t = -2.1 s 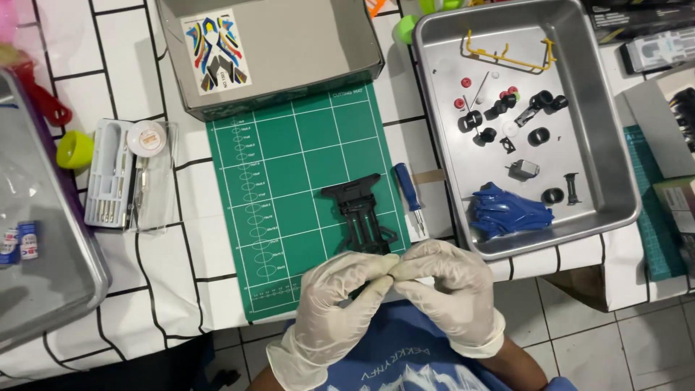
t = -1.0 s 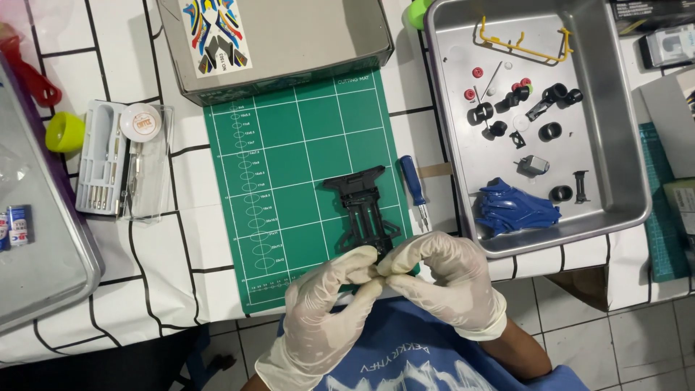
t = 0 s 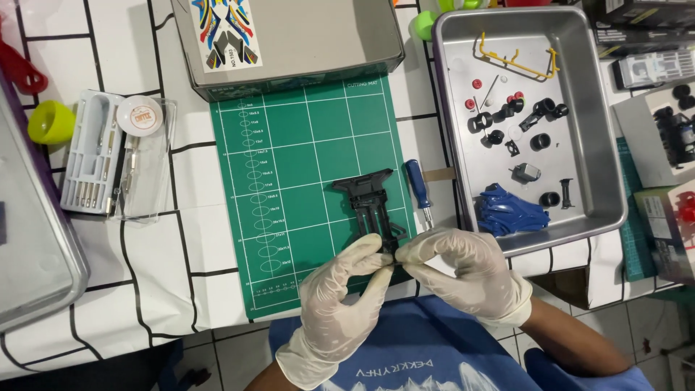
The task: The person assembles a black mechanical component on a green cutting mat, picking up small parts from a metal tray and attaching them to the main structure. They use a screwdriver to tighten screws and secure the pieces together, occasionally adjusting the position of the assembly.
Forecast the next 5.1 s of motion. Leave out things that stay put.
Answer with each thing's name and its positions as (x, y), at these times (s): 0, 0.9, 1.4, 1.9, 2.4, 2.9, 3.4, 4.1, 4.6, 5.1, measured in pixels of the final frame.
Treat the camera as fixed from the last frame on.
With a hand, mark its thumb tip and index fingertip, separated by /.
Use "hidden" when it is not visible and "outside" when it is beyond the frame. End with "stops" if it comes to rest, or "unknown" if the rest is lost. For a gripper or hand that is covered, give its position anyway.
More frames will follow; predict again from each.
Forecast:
black toy car chassis: (370, 214) (370, 214) (369, 229) (368, 233) (367, 234) (373, 216) (364, 212) stops
left hand: (390, 267)/(373, 241) (341, 213)/(338, 177) (336, 207)/(336, 175) (337, 197)/(336, 184) (335, 197)/(331, 192) (333, 229)/(325, 231) (332, 228)/(326, 226) (332, 225)/(326, 225) (339, 228)/(324, 208) (351, 224)/(331, 213)
right hand: (410, 268)/(415, 257) (380, 195)/(384, 196) (382, 202)/(379, 199) (375, 205)/(375, 207) (378, 210)/(377, 207) (374, 228)/(380, 211) (367, 212)/(374, 214) (363, 215)/(365, 210) stops

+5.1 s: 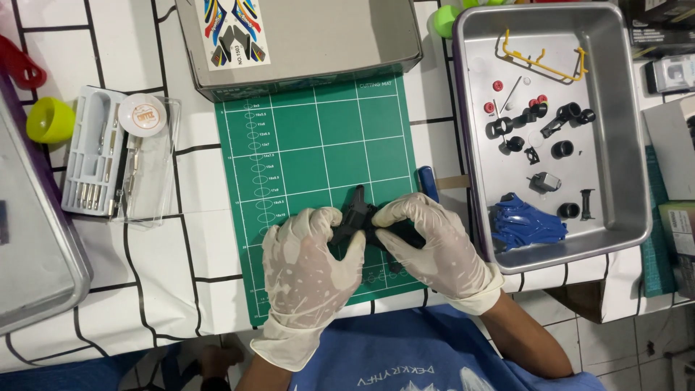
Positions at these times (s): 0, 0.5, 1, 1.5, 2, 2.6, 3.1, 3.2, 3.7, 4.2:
black toy car chassis: (375, 224) (374, 225) (375, 229) (388, 235) (389, 237) (391, 238) (380, 232) stops
right hand: (378, 231)/(381, 223) (376, 232)/(381, 225) (379, 234)/(387, 228) (398, 229)/(391, 216) (395, 226)/(391, 222) (404, 274)/(411, 241) (382, 270)/(385, 236) (385, 270)/(388, 237) (391, 263)/(386, 234) (392, 261)/(385, 232)

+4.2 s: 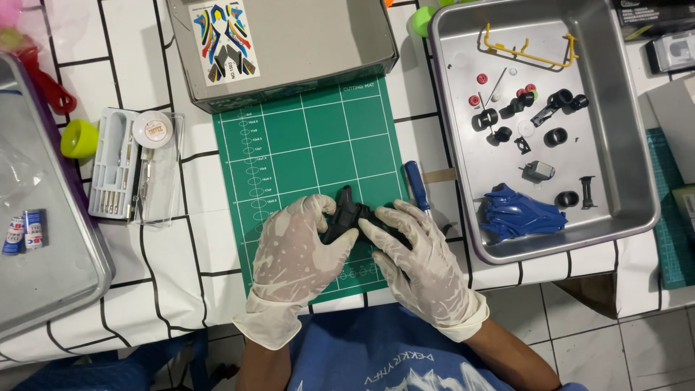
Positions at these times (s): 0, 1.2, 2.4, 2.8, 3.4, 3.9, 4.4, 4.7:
black toy car chassis: (366, 223) (380, 233) (380, 232) (371, 236) (361, 234) stops
black plastic cover clip: (542, 116) (542, 116) (542, 116) (542, 116) (542, 116) (542, 116) (565, 141) (426, 302)
left hand: (354, 231)/(336, 214) (341, 242)/(335, 210) (333, 240)/(331, 217) (326, 216)/(328, 198) (322, 227)/(314, 197) (312, 256)/(300, 229) (318, 274)/(306, 251) (397, 297)/(394, 277)
right hand: (376, 251)/(365, 222) (383, 260)/(394, 222) (405, 242)/(403, 208) (391, 290)/(407, 240) (572, 212)/(565, 187) (558, 135)/(540, 109) (568, 160)/(578, 147) (447, 304)/(439, 309)

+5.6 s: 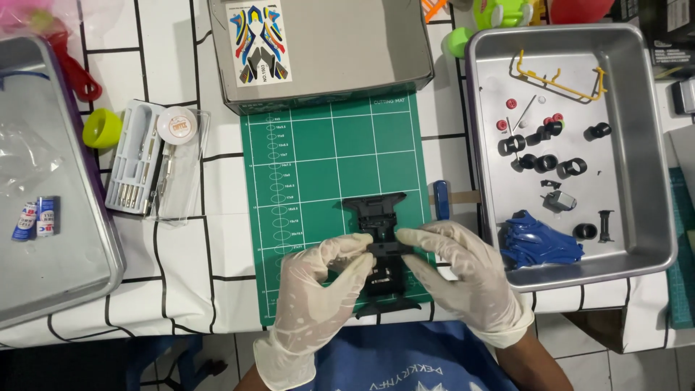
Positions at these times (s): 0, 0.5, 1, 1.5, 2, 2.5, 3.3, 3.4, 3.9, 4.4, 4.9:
black toy car chassis: (381, 244) (381, 244) (382, 249) (384, 248) (385, 250) (386, 263) (380, 275) (379, 277) (380, 277) (392, 278) (382, 281)
black plastic cover clip: (389, 249) (371, 219) (377, 214) (374, 211) (377, 213) (380, 221) (380, 234) (381, 238) (381, 252) (390, 260) (378, 235)
left hand: (370, 259)/(371, 244) (358, 235)/(356, 209) (361, 226)/(360, 206) (362, 222)/(359, 209) (365, 227)/(361, 208) (370, 235)/(365, 217) (364, 247)/(349, 233) (365, 245)/(351, 221) (363, 254)/(354, 236) (371, 253)/(371, 270) (357, 232)/(355, 257)
right hand: (404, 257)/(415, 235) (388, 226)/(384, 205) (389, 221)/(385, 201) (390, 219)/(386, 195) (392, 223)/(388, 203) (396, 233)/(400, 209) (402, 246)/(410, 225) (401, 250)/(407, 232) (402, 252)/(403, 239) (409, 262)/(414, 238) (428, 230)/(407, 220)

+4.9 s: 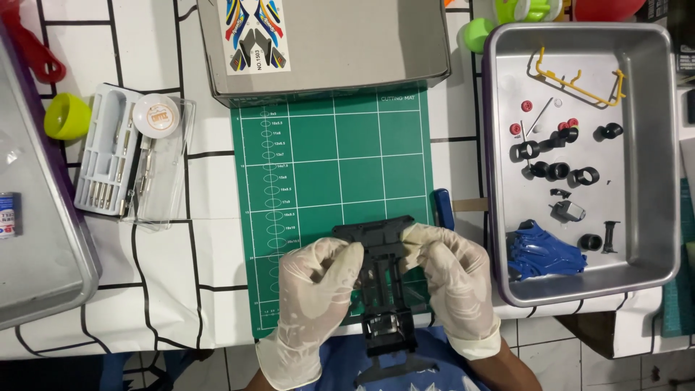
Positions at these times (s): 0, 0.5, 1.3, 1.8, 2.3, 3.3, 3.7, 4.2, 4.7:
black toy car chassis: (383, 295) (385, 298) (384, 293) (386, 293) (385, 287) (385, 301) (371, 281) (361, 257) (381, 264)
black plastic cover clip: (382, 251) (382, 254) (385, 251) (388, 248) (385, 245) (383, 259) (371, 242) (359, 222) hidden
small silver motor: (567, 211) (567, 211) (567, 211) (567, 211) (567, 211) (567, 211) (567, 211) (575, 213) (646, 253)
left hand: (360, 247)/(357, 273) (366, 248)/(346, 282) (361, 248)/(351, 281) (367, 247)/(357, 275) (360, 247)/(344, 280) (364, 254)/(360, 271) (344, 248)/(343, 263) (336, 231)/(339, 244) (458, 288)/(432, 222)
right hand: (437, 248)/(412, 232) (402, 249)/(407, 216) (404, 258)/(412, 222) (390, 260)/(396, 226) (429, 268)/(464, 237) (394, 272)/(400, 247) (497, 288)/(500, 257) (575, 222)/(582, 198) (677, 263)/(677, 239)

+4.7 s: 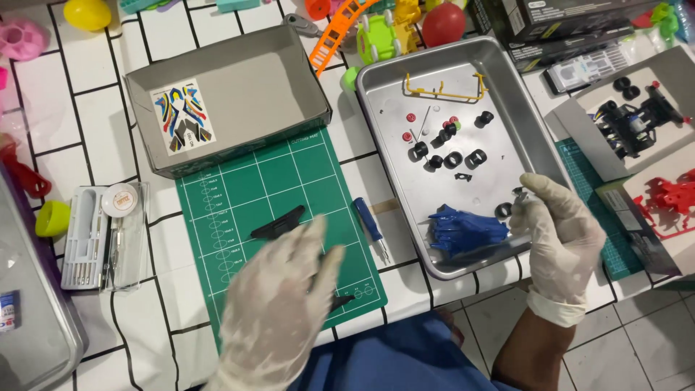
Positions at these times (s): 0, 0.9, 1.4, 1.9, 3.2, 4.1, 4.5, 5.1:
small silver motor: (521, 199) (529, 241) (366, 295) (345, 302) (361, 283) (352, 301) (354, 308) (361, 320)
small white pinion gear: (425, 138) (369, 203) (317, 264) (318, 283) (344, 283) (334, 307) (338, 315) (342, 327)
left hand: (344, 256)/(321, 214) (436, 120)/(442, 111) (320, 266)/(326, 252) (315, 290)/(310, 281) (342, 300)/(330, 282) (339, 318)/(341, 301) (343, 325)/(345, 307) (349, 335)/(348, 323)
right hand: (533, 197)/(528, 179) (521, 248)/(534, 223) (356, 302)/(357, 266) (336, 310)/(349, 274) (357, 295)/(362, 263) (353, 302)/(339, 281) (359, 310)/(346, 289) (361, 319)/(358, 299)

